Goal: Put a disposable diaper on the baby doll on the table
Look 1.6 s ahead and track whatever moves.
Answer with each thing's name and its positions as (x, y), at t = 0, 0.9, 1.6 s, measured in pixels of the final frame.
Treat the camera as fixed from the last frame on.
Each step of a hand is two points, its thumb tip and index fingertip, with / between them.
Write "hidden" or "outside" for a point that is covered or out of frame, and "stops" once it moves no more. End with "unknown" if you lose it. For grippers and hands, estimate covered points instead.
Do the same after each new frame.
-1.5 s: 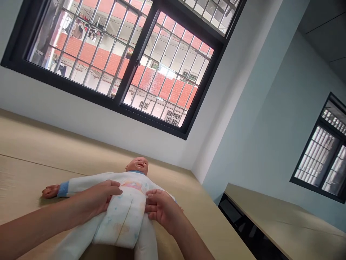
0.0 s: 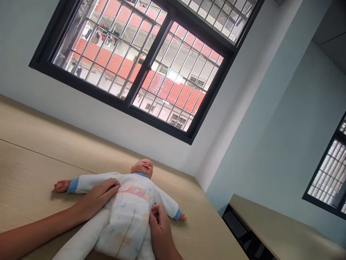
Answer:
left hand: (121, 185)/(121, 190) (121, 189)/(120, 193) (125, 194)/(124, 202)
right hand: (149, 211)/(149, 214) (152, 209)/(150, 209) (144, 216)/(140, 199)

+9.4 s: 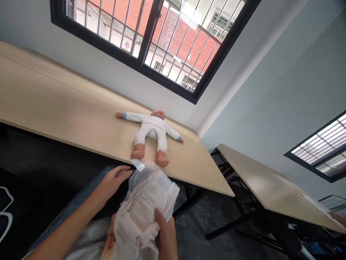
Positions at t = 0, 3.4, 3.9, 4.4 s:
white disposable diaper with pastel print: (143, 213) (137, 198) (136, 203) (152, 207)
right hand: (157, 207)/(157, 204) (177, 177)/(173, 172) (165, 193)/(158, 183) (176, 191)/(174, 182)

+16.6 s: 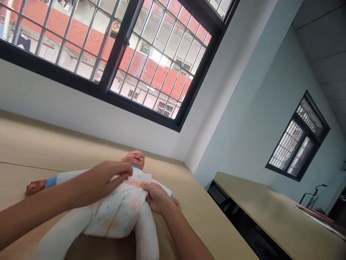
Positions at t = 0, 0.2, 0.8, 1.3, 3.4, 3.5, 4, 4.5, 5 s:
white disposable diaper with pastel print: (119, 209) (116, 213) (116, 215) (116, 214) (117, 209) (117, 209) (116, 212) (113, 206) (109, 208)
left hand: (124, 175)/(120, 182) (133, 189)/(126, 194) (138, 190)/(129, 197) (138, 191)/(129, 197) (142, 194)/(149, 188) (141, 195)/(147, 189) (149, 186)/(146, 189) (146, 190)/(147, 192) (149, 194)/(147, 198)
right hand: (137, 185)/(137, 184) (138, 185)/(138, 183) (141, 186)/(142, 191) (156, 204)/(149, 199) (148, 206)/(148, 206) unknown

